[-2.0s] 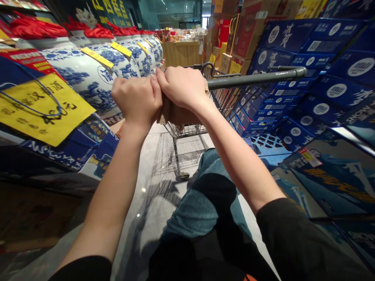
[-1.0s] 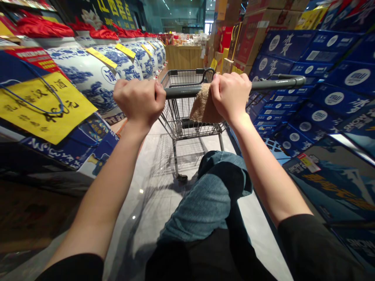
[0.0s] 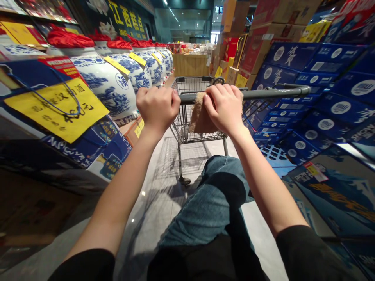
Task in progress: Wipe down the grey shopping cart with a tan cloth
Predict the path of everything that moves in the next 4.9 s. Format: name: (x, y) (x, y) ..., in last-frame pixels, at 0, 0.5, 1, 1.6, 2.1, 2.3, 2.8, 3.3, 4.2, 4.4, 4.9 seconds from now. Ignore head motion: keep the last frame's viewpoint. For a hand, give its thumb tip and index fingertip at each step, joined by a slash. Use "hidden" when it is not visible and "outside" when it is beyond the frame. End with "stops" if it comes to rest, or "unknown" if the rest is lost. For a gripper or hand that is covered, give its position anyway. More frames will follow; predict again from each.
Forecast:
grey shopping cart: (200, 136) (203, 135) (202, 133) (203, 131) (201, 134) (200, 133) (199, 127) (202, 137) (196, 128) (195, 126) (195, 123)
tan cloth: (202, 117) (202, 116) (211, 115) (220, 114) (195, 118) (211, 114) (203, 114) (195, 115) (220, 115) (211, 110) (233, 112)
left hand: (178, 94)/(179, 97) (178, 94)/(180, 97) (180, 94)/(183, 98) (179, 93)/(181, 98) (178, 93)/(178, 99) (178, 93)/(178, 101) (174, 92)/(176, 99) (163, 94)/(162, 101) (196, 91)/(194, 100) (192, 91)/(191, 99) (187, 92)/(187, 99)
right hand: (203, 95)/(201, 97) (204, 95)/(200, 93) (198, 83)/(204, 93) (216, 82)/(221, 93) (186, 87)/(196, 98) (207, 86)/(214, 96) unknown

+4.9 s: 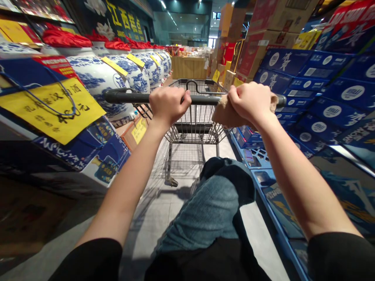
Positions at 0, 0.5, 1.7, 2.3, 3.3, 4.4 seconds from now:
grey shopping cart: (195, 125) (190, 125) (193, 123) (193, 124) (199, 128) (202, 130)
tan cloth: (231, 115) (247, 116) (223, 107) (229, 111) (233, 112) (243, 110)
left hand: (187, 94)/(186, 102) (174, 93)/(173, 101) (210, 85)/(202, 98) (211, 83)/(206, 96) (216, 87)/(211, 99) (218, 93)/(213, 106)
right hand: (231, 89)/(233, 101) (227, 94)/(236, 105) (212, 85)/(225, 95) (218, 91)/(233, 96) (229, 87)/(234, 101) (268, 85)/(253, 99)

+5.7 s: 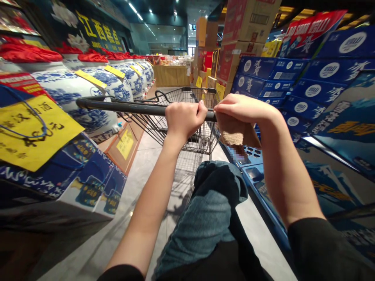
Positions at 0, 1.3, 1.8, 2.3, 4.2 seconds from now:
tan cloth: (236, 131) hidden hidden (237, 112) (230, 107)

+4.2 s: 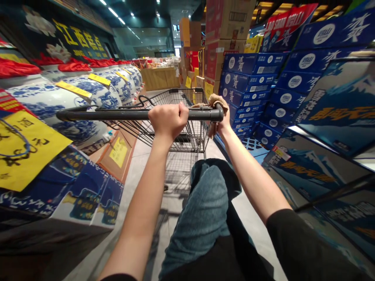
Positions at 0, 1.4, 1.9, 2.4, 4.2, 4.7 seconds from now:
tan cloth: (216, 105) hidden hidden (225, 95) hidden (209, 116)

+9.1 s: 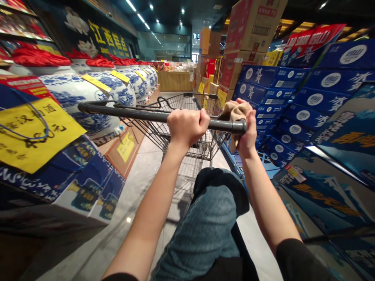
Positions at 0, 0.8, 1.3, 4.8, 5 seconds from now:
grey shopping cart: (195, 147) (195, 146) (187, 153) (184, 150) (186, 148)
tan cloth: hidden (227, 116) (227, 110) (156, 120) (167, 120)
left hand: (203, 112)/(200, 124) (204, 112)/(199, 123) (205, 113)/(200, 124) (153, 114)/(156, 119) (149, 118)/(148, 122)

